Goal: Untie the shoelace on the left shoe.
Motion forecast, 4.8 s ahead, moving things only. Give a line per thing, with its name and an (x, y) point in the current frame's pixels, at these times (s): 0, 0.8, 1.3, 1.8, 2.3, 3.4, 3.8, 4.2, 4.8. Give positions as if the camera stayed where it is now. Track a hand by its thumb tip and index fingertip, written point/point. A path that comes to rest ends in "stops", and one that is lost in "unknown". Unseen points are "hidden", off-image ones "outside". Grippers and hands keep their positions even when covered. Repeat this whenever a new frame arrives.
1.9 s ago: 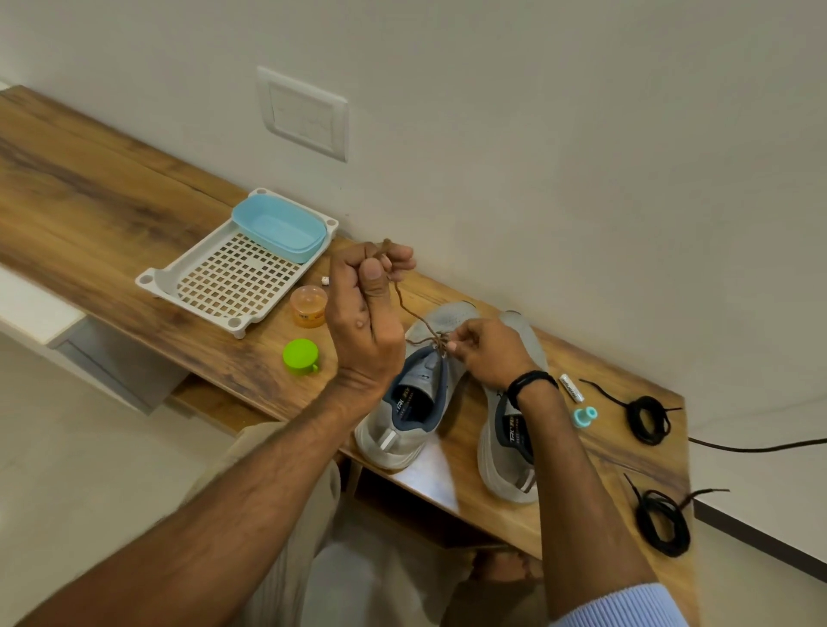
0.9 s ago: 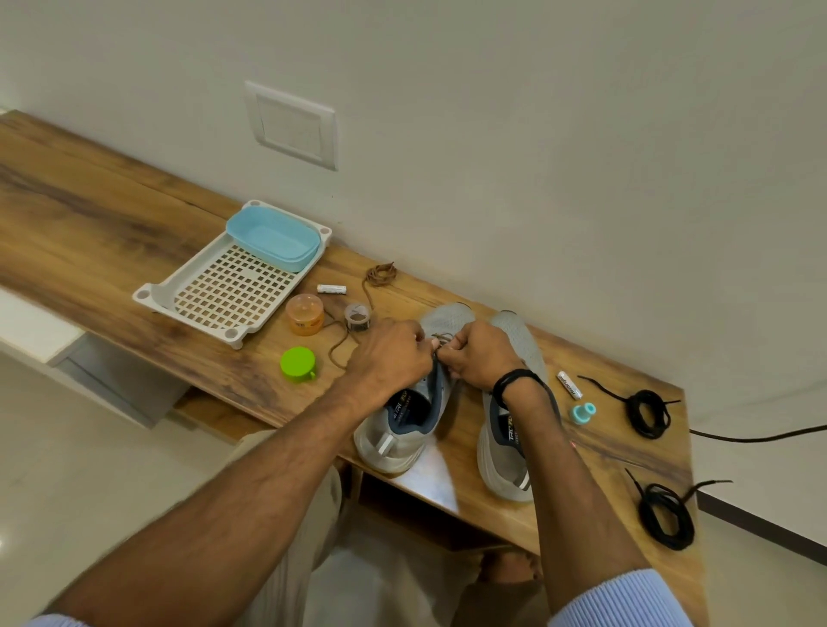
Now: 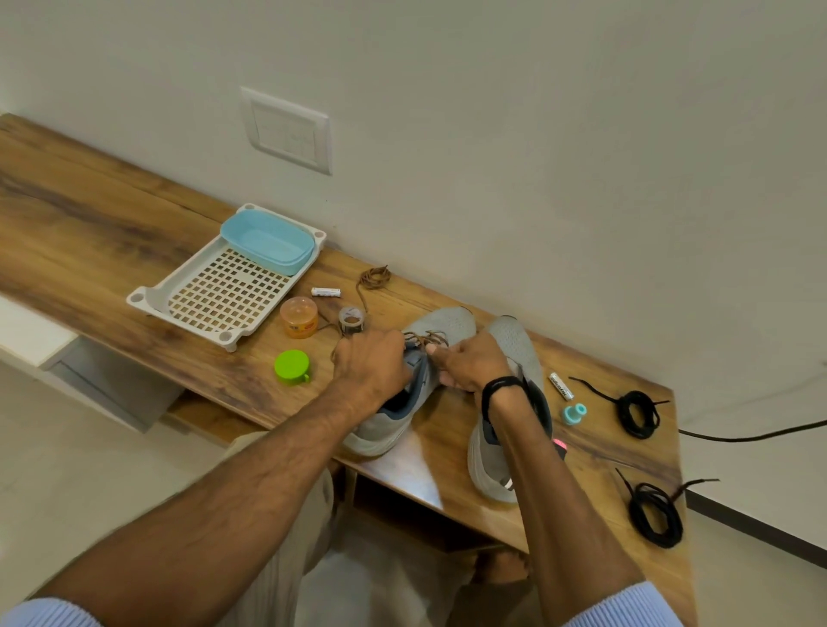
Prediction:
brown shoelace: (425, 340) (428, 334) (428, 333) (430, 335) (442, 337) (444, 337) (416, 341) (432, 329) (434, 334)
right hand: (428, 345)/(440, 365) (448, 329)/(442, 340) (460, 322)/(447, 322) (499, 299)/(472, 277) (512, 293)/(488, 288) (497, 332)/(510, 277) (414, 332)/(410, 335) (491, 269)/(476, 302) (473, 294)/(485, 285)

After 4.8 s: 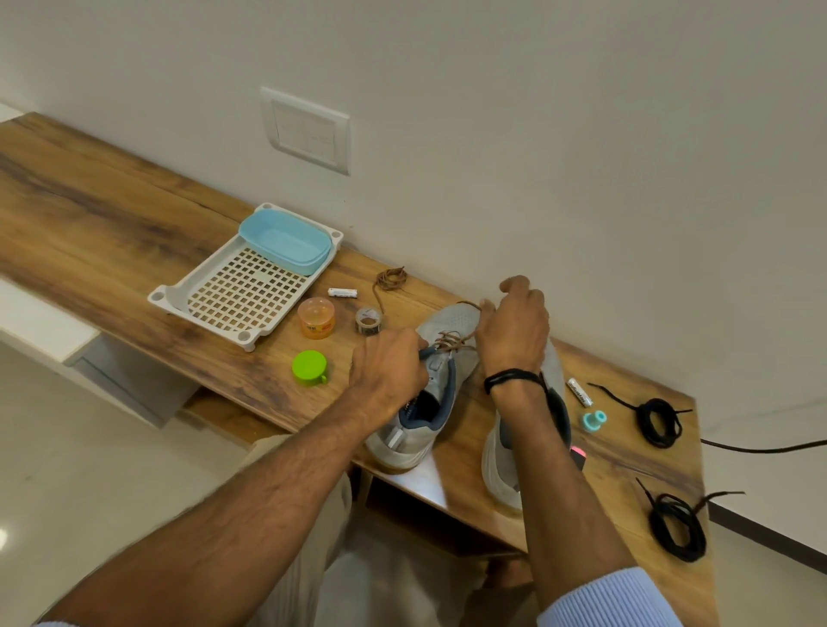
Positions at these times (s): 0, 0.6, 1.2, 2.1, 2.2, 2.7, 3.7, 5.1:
brown shoelace: (452, 337) (450, 353) (458, 338) (441, 351) (446, 350) (449, 343) (443, 352) (457, 340)
left hand: (416, 355)/(417, 352) (417, 358)/(429, 344) (416, 354)/(432, 337) (417, 352)/(435, 333) (416, 352)/(436, 333) (419, 353)/(422, 345) (441, 358)/(429, 347) (433, 345)/(423, 340)
right hand: (493, 298)/(505, 288) (457, 347)/(460, 359) (483, 322)/(486, 320) (442, 338)/(442, 332) (450, 329)/(455, 329) (453, 326)/(447, 308) (447, 338)/(451, 352) (489, 317)/(489, 299)

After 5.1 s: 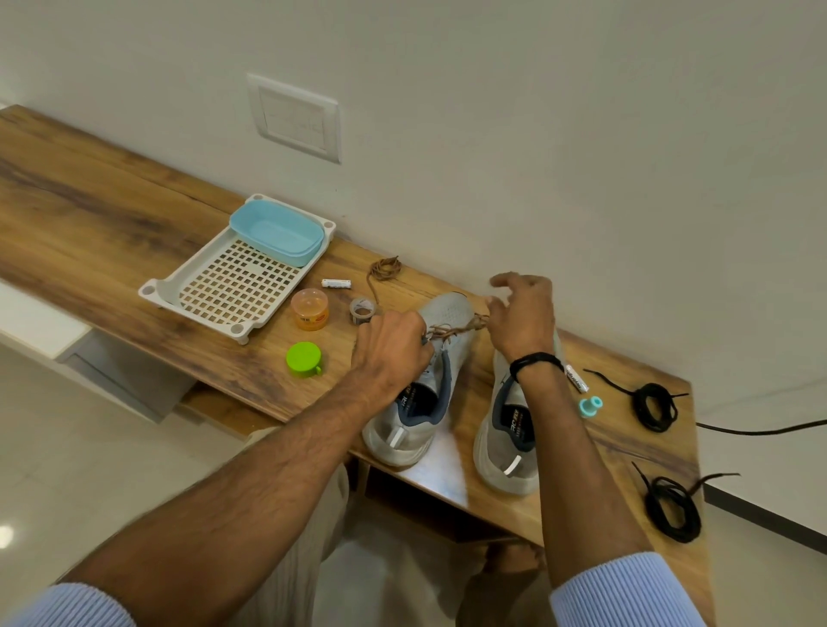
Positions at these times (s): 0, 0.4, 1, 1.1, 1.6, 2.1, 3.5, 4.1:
brown shoelace: (452, 328) (437, 329) (439, 335) (444, 338) (462, 336) (455, 335) (439, 340) (439, 346)
left hand: (427, 334)/(418, 330) (424, 330)/(414, 330) (422, 332)/(413, 332) (422, 332)/(412, 334) (437, 333)/(443, 323) (408, 280)/(421, 287) (435, 346)/(429, 330) (415, 362)/(437, 347)
right hand: (484, 305)/(484, 287) (455, 338)/(449, 333) (439, 352)/(452, 375) (444, 368)/(453, 387) (475, 294)/(468, 310) (509, 299)/(508, 316) (447, 334)/(438, 330) (451, 342)/(460, 354)

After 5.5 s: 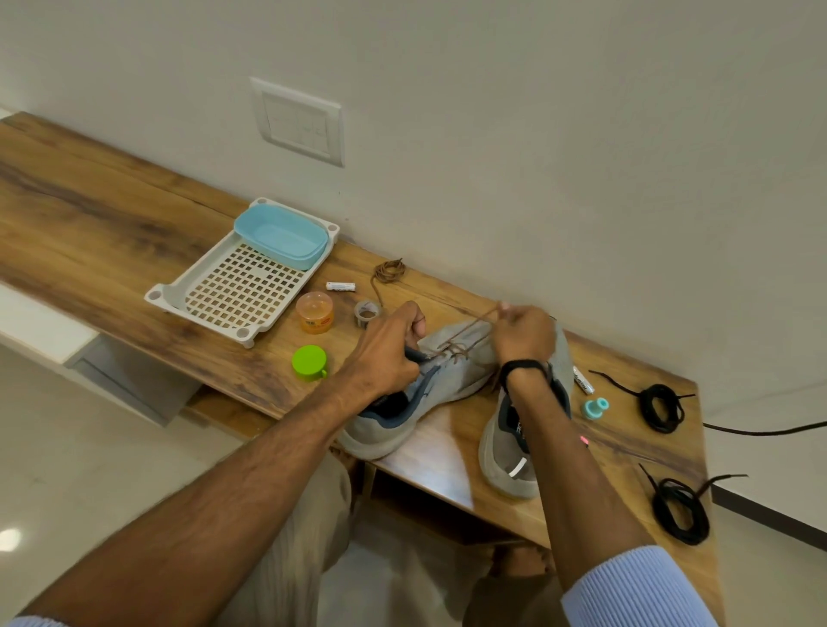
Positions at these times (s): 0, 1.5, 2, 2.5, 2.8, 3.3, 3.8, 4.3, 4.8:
brown shoelace: (456, 344) (458, 346) (440, 350) (461, 354) (460, 341) (444, 334) (452, 327) (428, 318) (441, 339)
left hand: (405, 363)/(420, 336) (413, 360)/(428, 329) (419, 361)/(434, 344) (415, 357)/(434, 348) (416, 346)/(427, 336) (411, 343)/(420, 330) (418, 349)/(419, 337) (421, 351)/(421, 344) (424, 354)/(425, 339)
right hand: (498, 303)/(490, 314) (460, 317)/(457, 302) (443, 342)/(438, 338) (470, 315)/(470, 320) (490, 280)/(517, 242) (457, 347)/(460, 342) (472, 272)/(461, 253) (433, 310)/(434, 254) (455, 348)/(461, 355)

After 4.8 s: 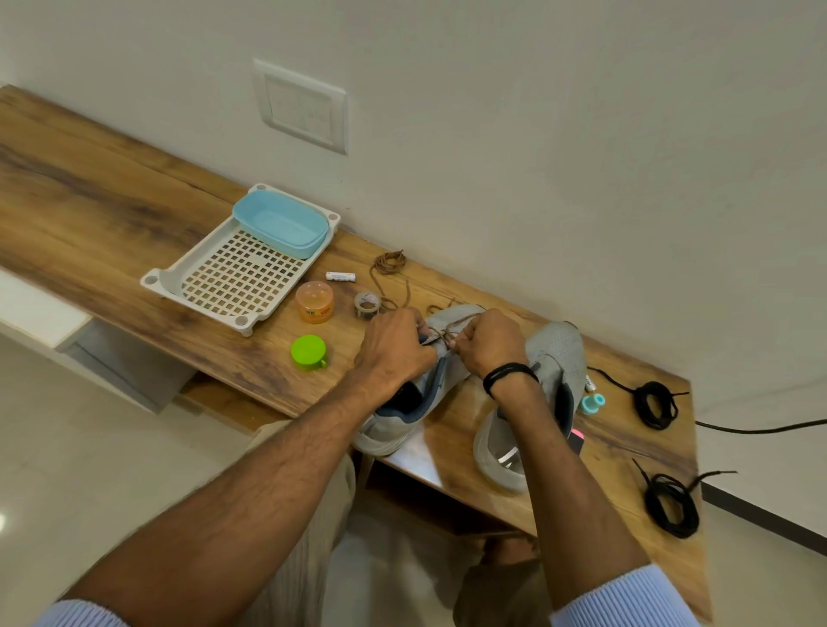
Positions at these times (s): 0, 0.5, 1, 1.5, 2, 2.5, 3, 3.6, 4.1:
brown shoelace: (442, 332) (446, 331) (445, 330) (444, 329) (447, 323) (450, 322) (470, 318) (463, 322) (453, 330)
left hand: (425, 347)/(426, 332) (410, 341)/(424, 326) (411, 344)/(427, 327) (410, 343)/(426, 327) (404, 337)/(418, 321) (406, 339)/(418, 322) stops
right hand: (455, 341)/(461, 348) (449, 344)/(455, 358) (449, 341)/(466, 355) (454, 321)/(458, 338) (462, 305)/(456, 309) (511, 278)/(471, 284) (565, 258)/(520, 267) (494, 279)/(491, 303) (488, 322)/(480, 322)

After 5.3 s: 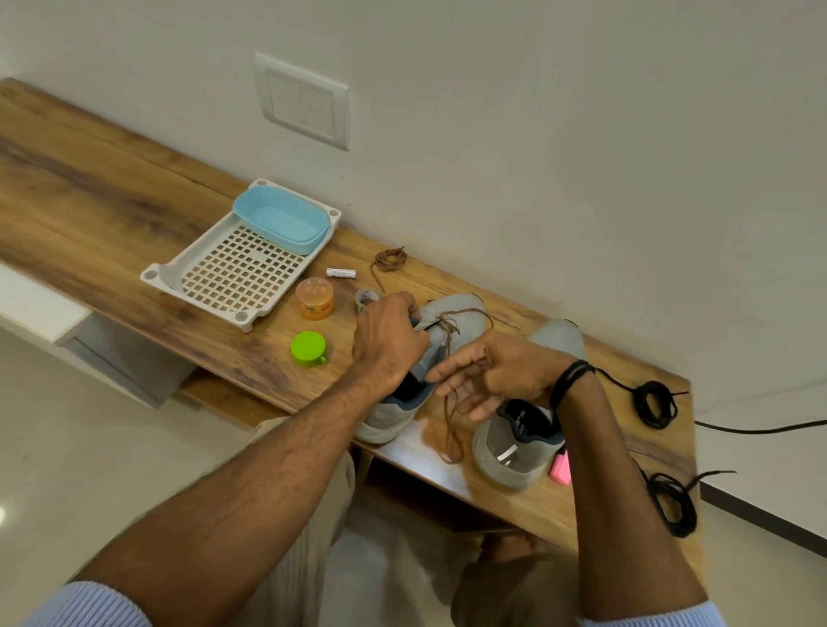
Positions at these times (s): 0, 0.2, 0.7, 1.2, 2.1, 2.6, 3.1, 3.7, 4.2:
brown shoelace: (450, 352) (446, 351) (448, 348) (451, 346) (443, 344) (445, 340) (451, 328) (447, 347) (458, 338)
left hand: (413, 332)/(418, 319) (425, 331)/(422, 318) (414, 330)/(421, 317) (413, 329)/(420, 317) (403, 320)/(413, 309) stops
right hand: (463, 388)/(433, 377) (471, 324)/(470, 328) (463, 328)/(457, 336) (463, 324)/(466, 347) (495, 302)/(487, 296) (511, 292)/(497, 280) (567, 272)/(538, 265) (456, 340)/(469, 336) (536, 325)/(550, 310)

